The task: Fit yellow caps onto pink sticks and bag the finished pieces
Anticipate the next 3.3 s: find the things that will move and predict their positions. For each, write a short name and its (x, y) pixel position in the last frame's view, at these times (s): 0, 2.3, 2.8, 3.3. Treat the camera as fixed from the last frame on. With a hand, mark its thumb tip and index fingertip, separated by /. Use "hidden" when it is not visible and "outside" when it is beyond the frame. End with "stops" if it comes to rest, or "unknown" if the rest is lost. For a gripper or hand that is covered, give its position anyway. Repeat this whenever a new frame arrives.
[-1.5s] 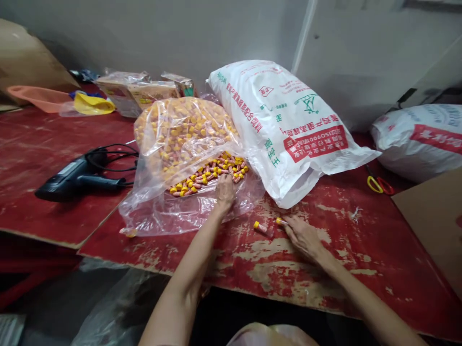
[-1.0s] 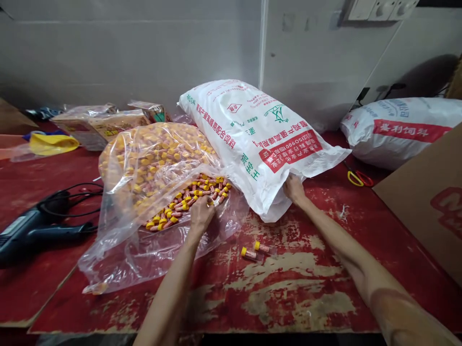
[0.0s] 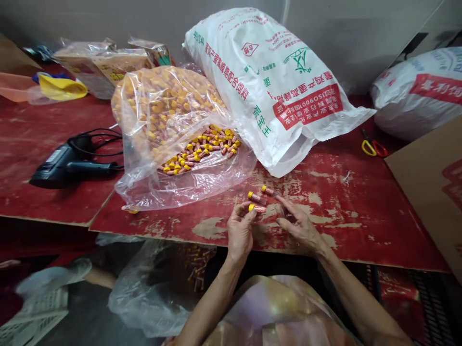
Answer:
pink stick with yellow cap: (256, 209) (265, 197) stops
left hand: (258, 210)/(251, 205) (244, 218)/(244, 212) (251, 225)/(250, 215) (237, 219)/(236, 210)

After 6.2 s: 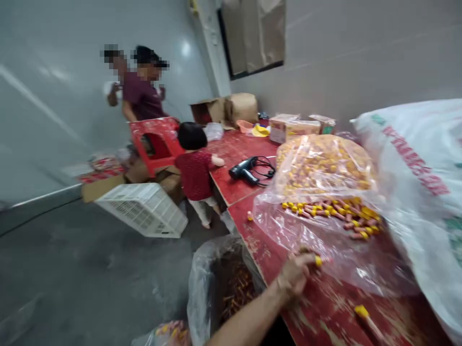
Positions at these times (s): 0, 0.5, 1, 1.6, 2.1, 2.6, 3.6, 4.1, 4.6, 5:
pink stick with yellow cap: (323, 260) (330, 306) (328, 293) outside outside outside hidden hidden (359, 341) (359, 341)
pink stick with yellow cap: hidden hidden hidden hidden hidden hidden (327, 271) (328, 279) (330, 288) outside
left hand: (321, 254)/(318, 256) (342, 319)/(332, 309) (336, 308)/(329, 295) outside outside (311, 250)/(318, 251) (331, 279)/(335, 269) unknown

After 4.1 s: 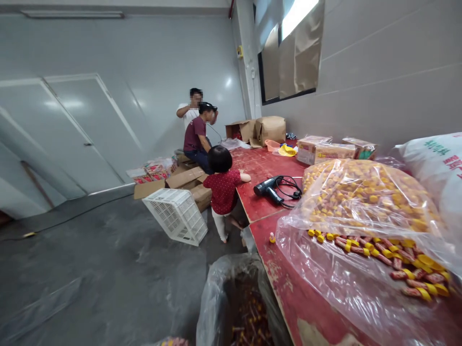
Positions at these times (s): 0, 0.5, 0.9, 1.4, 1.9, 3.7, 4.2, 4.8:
pink stick with yellow cap: (373, 338) outside outside outside hidden hidden hidden hidden

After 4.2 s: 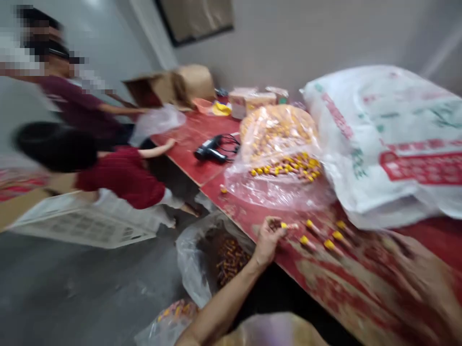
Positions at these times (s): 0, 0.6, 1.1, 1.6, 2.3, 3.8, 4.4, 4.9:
pink stick with yellow cap: (333, 248) (333, 248) (333, 248) (333, 248) (333, 248) (347, 277) (296, 255) (291, 259)
pink stick with yellow cap: (308, 244) (308, 244) (308, 244) hidden hidden (310, 284) (301, 279) (295, 289)
pink stick with yellow cap: (288, 226) (328, 267) (342, 268) (354, 269) (349, 286) hidden hidden hidden
left hand: (289, 230)/(280, 224) (321, 268)/(327, 258) (308, 246)/(319, 245) (312, 247)/(317, 245) (309, 246)/(315, 238) (311, 260)/(313, 258) (301, 250)/(301, 253) (292, 259)/(298, 267)
right hand: (376, 235)/(371, 229) (329, 272)/(323, 265) (354, 282)/(354, 285) (355, 273)/(355, 264) (350, 285)/(354, 290) (342, 272)/(351, 280) (306, 262)/(297, 251) unknown

